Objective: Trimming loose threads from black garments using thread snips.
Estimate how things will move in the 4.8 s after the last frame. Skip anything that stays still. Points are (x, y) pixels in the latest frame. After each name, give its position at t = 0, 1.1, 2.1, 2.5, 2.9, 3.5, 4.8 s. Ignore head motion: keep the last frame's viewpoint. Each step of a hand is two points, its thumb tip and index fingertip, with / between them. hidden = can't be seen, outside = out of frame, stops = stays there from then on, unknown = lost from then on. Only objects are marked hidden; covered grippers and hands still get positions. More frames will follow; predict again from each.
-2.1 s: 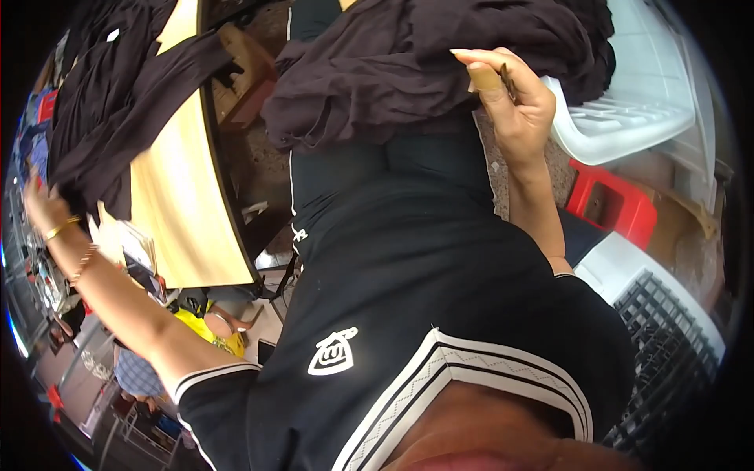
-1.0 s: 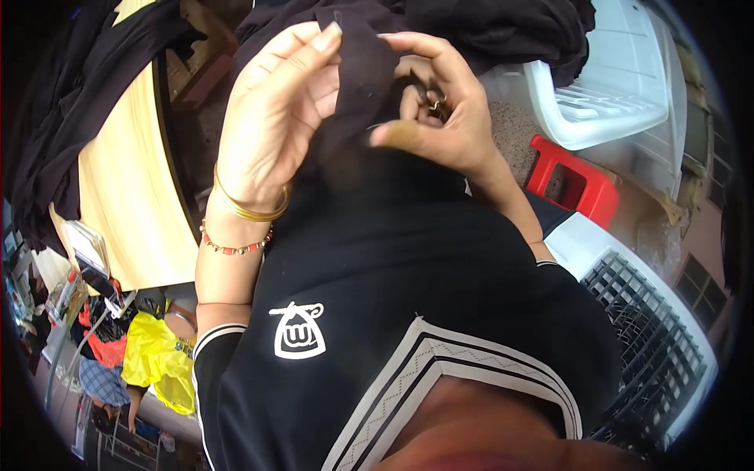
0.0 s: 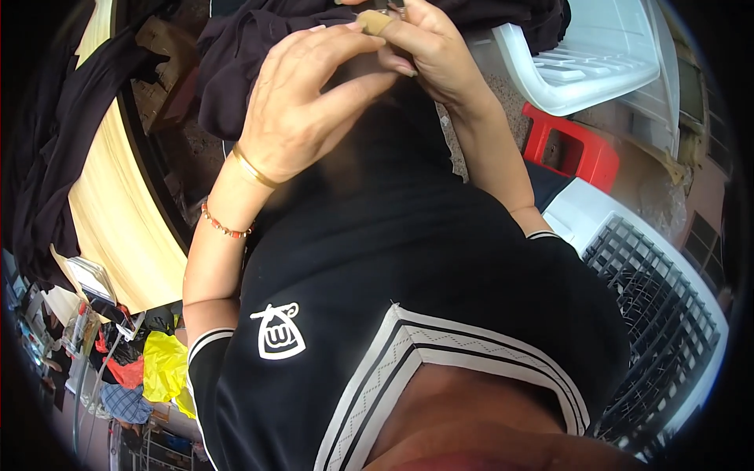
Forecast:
metal thread snips: (389, 7) (408, 52) (400, 60) (464, 37) (391, 54) (364, 58) (523, 36)
dark buttoned garment: (271, 59) (308, 75) (319, 76) (346, 72) (323, 83) (332, 92) (365, 24)
left hand: (360, 88)/(381, 73) (274, 45)/(289, 37) (306, 49)/(315, 39) (293, 58)/(317, 43) (292, 53)/(311, 52) (313, 52)/(330, 58) (336, 57)/(345, 53)
right hand: (364, 11)/outside (362, 65)/(364, 15) (358, 78)/(362, 55) (418, 46)/(421, 37) (371, 75)/(363, 28) (361, 61)/(354, 39) (473, 15)/(490, 28)

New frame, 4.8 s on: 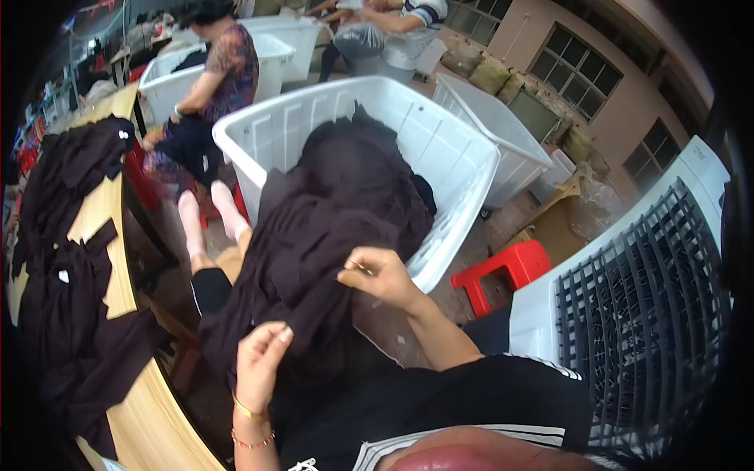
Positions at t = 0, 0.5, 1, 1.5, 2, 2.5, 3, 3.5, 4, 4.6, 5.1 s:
metal thread snips: (366, 270) (315, 304) (301, 314) (316, 303) (335, 315) (344, 352) (334, 356) (336, 358) (332, 355) (329, 352) (328, 351)
dark buttoned garment: (295, 306) (290, 328) (290, 333) (296, 337) (285, 347) (287, 349) (278, 342) (276, 338) (275, 335) stops
left hand: (287, 331)/(291, 327) (266, 320)/(275, 312) (272, 322)/(281, 317) (273, 336)/(273, 324) (227, 351)/(234, 345) (230, 351)/(226, 340) outside outside outside outside outside
right hand: (338, 278)/(350, 277) (311, 317)/(297, 299) (306, 325)/(291, 312) (312, 323)/(299, 299) (321, 327)/(320, 314) (344, 336)/(329, 337) (338, 342)/(329, 340) (334, 347)/(327, 344) (334, 346)/(325, 343) stops

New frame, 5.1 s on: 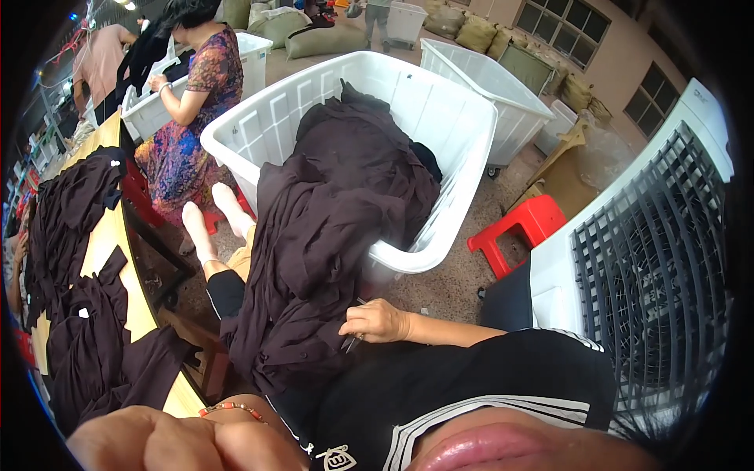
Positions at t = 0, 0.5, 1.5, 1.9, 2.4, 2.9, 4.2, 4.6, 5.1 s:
metal thread snips: (351, 341) (362, 334) hidden hidden (354, 221) (370, 241) (352, 252) (355, 253) (358, 256)
dark buttoned garment: (295, 330) (299, 324) (306, 315) (318, 255) (94, 314) (109, 372) (128, 386) stops
dark buttoned garment: hidden hidden hidden hidden hidden (280, 281) (295, 326) stops
right hand: (354, 332)/(345, 330) (356, 339)/(357, 323) (345, 310)/(365, 315) (342, 176)/(323, 184) (352, 188)/(345, 235) (369, 209)/(358, 244) (338, 254)/(339, 271) unknown

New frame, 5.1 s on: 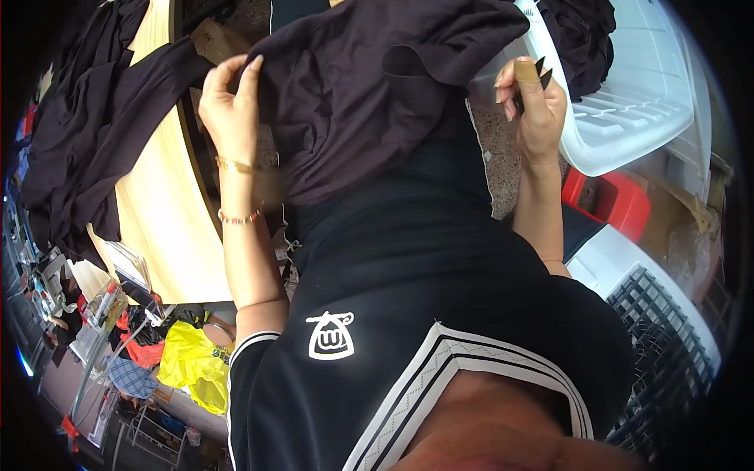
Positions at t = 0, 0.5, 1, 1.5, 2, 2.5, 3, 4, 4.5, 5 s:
metal thread snips: (536, 80) (526, 75) (420, 100) (435, 134) (474, 141) (437, 119) (408, 129) (503, 64) (479, 57) (480, 80)
dark buttoned garment: (371, 94) (389, 77) (386, 83) (340, 94) (373, 111) (376, 110) (372, 97) (394, 105) (424, 92) (443, 94)
left hand: (263, 62)/(255, 61) (416, 153)/(428, 136) (321, 43)/(338, 18) (191, 63)/(222, 27) (336, 115)/(341, 69) (354, 110)/(350, 68) (352, 80)/(353, 60) (363, 46)/(379, 46) (380, 42)/(400, 38) (419, 37)/(430, 44)
right hand: (524, 63)/(502, 83) (498, 64)/(483, 71) (413, 103)/(409, 68) (406, 151)/(388, 134) (443, 156)/(428, 130) (384, 152)/(395, 105) (371, 153)/(389, 98) (436, 72)/(475, 26) (465, 67)/(448, 66) (463, 90)/(478, 41)

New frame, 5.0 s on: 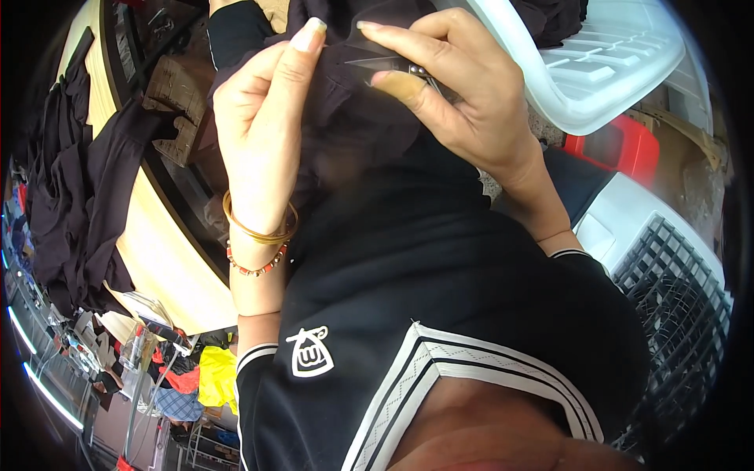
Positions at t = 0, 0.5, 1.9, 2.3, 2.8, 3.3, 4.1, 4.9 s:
metal thread snips: (395, 65) (384, 69) (371, 65) (369, 69) (405, 51) (428, 35) (339, 66) (394, 71)
dark buttoned garment: (348, 100) (329, 121) (301, 143) (305, 142) (309, 139) (305, 127) (289, 138) (77, 236)
left hand: (311, 40)/(333, 39) (304, 52)/(318, 34) (311, 80)/(327, 66) (315, 81)/(330, 68) (333, 76)/(343, 65) (292, 86)/(302, 67) (294, 85)/(309, 69) unknown
right hand: (379, 83)/(376, 18) (375, 85)/(365, 32) (369, 82)/(352, 33) (368, 83)/(351, 40) (365, 88)/(363, 52) (383, 39)/(385, 7) (354, 81)/(331, 46) (398, 93)/(388, 50)

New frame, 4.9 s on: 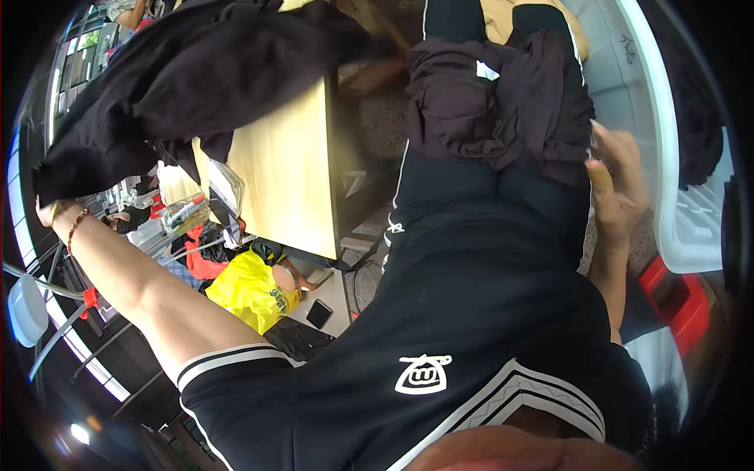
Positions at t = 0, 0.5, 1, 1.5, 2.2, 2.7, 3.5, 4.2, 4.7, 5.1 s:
metal thread snips: (591, 144) (604, 131) (599, 135) (576, 150) (719, 201) (548, 148) (614, 148) (548, 144) (536, 128) (528, 119)
dark buttoned garment: (194, 88) (285, 61) stops
dark garment with white label: (501, 104) (501, 104) (501, 113) (491, 121) (541, 123) (522, 115) (540, 151) (498, 139) stops
left hand: (64, 173)/(56, 169) (432, 89)/(437, 66) (519, 186)/(532, 183) (427, 84)/(411, 72) (340, 44)/(332, 35) (428, 39)/(433, 19) (516, 145)/(539, 136) (486, 101)/(494, 96) (494, 107)/(504, 102) (490, 106)/(503, 103)
right hand: (585, 160)/(595, 127) (591, 143)/(599, 117) (575, 137)/(580, 107) (543, 149)/(556, 112) (717, 219)/(699, 180) (513, 157)/(529, 100) (591, 170)/(585, 165) (526, 151)/(535, 117) (526, 143)/(531, 110) (530, 142)/(532, 113)

